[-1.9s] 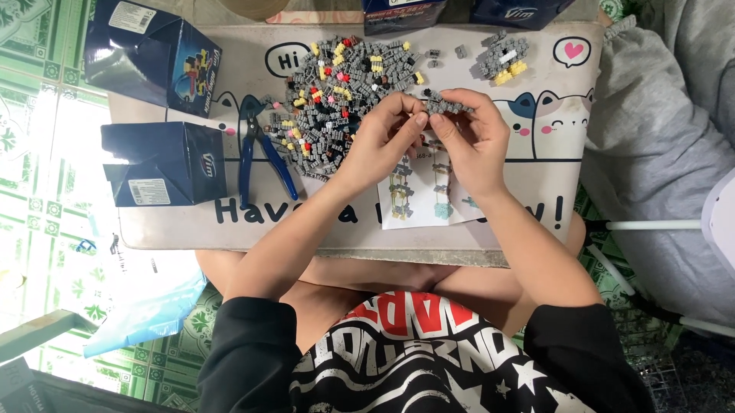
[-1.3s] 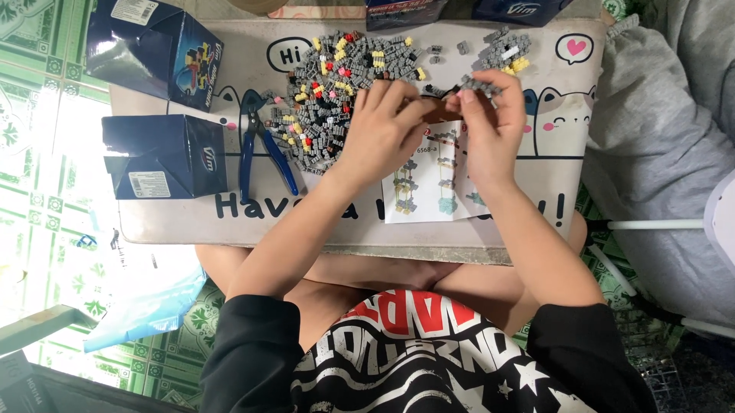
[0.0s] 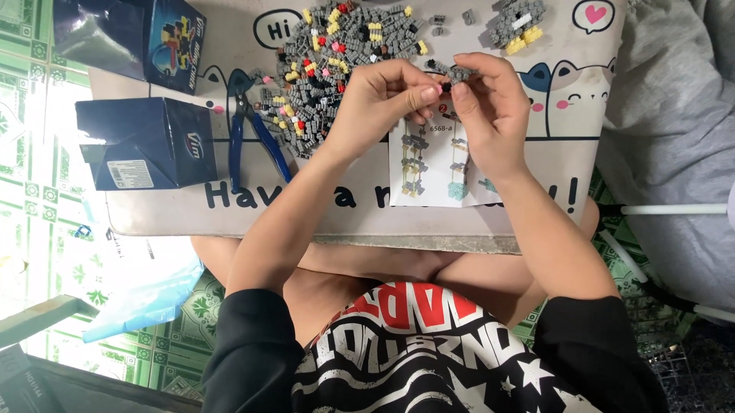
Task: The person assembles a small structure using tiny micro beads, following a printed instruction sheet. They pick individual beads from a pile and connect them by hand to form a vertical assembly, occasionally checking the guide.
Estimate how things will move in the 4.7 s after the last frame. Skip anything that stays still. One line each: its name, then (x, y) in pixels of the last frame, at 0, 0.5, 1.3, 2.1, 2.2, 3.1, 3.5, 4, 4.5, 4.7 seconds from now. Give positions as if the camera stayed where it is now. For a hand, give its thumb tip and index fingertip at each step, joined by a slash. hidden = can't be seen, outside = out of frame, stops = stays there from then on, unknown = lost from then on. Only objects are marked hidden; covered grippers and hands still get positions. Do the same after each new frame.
grey micro-block assembly: (457, 77) (450, 83) (444, 86) (452, 80) (451, 81) (451, 79) (459, 81) stops
left hand: (433, 93)/(433, 96) (431, 98)/(429, 99) (428, 100)/(425, 100) (430, 87)/(426, 99) (430, 85)/(425, 99) (429, 86)/(427, 95) (428, 95)/(422, 94) (425, 96)/(430, 82) (403, 95)/(418, 73) (419, 99)/(419, 88)
right hand: (455, 90)/(461, 61) (449, 95)/(452, 69) (443, 99)/(443, 73) (448, 95)/(458, 70) (448, 97)/(457, 73) (447, 96)/(457, 72) (463, 86)/(461, 64) stops

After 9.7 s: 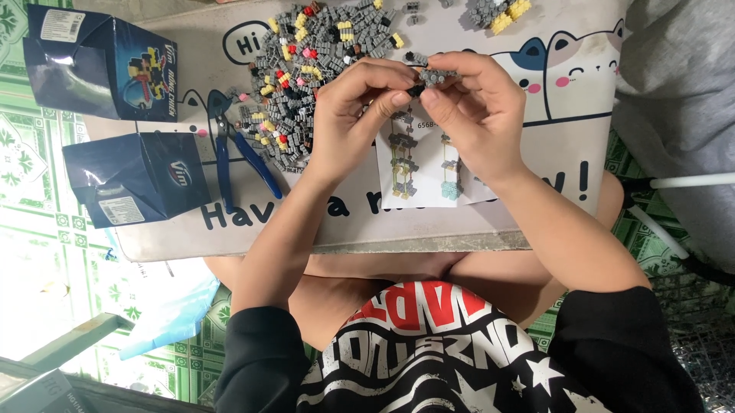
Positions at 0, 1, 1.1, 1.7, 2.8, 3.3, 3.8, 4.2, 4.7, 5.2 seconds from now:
right hand: (427, 101)/(435, 66) (423, 107)/(437, 81) stops

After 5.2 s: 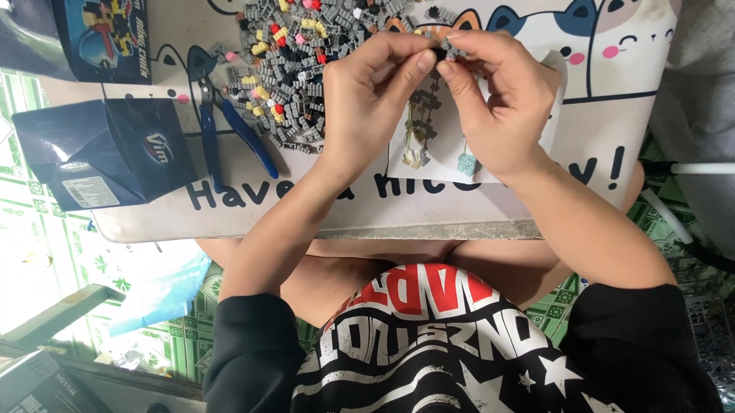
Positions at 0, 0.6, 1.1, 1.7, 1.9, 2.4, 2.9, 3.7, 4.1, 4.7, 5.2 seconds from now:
grey micro-block assembly: (450, 49) (450, 48) (451, 37) (459, 41) (458, 42) (532, 4) (525, 2) (490, 19) (475, 32) stops
left hand: (428, 62)/(430, 50) (429, 58)/(428, 48) (418, 55)/(426, 31) (423, 61)/(430, 55) (423, 64)/(429, 56) (387, 49)/(408, 31) (363, 37)/(379, 27) (429, 29)/(429, 21) (427, 48)/(428, 35) (426, 56)/(436, 35) (432, 58)/(441, 45)
right hand: (443, 64)/(457, 37) (441, 68)/(455, 40) (445, 63)/(463, 22) (455, 67)/(465, 28) (454, 72)/(464, 28) (517, 21)/outside (508, 24)/outside (473, 39)/(494, 3) (460, 56)/(482, 17) (460, 57)/(480, 17) (457, 60)/(479, 23)

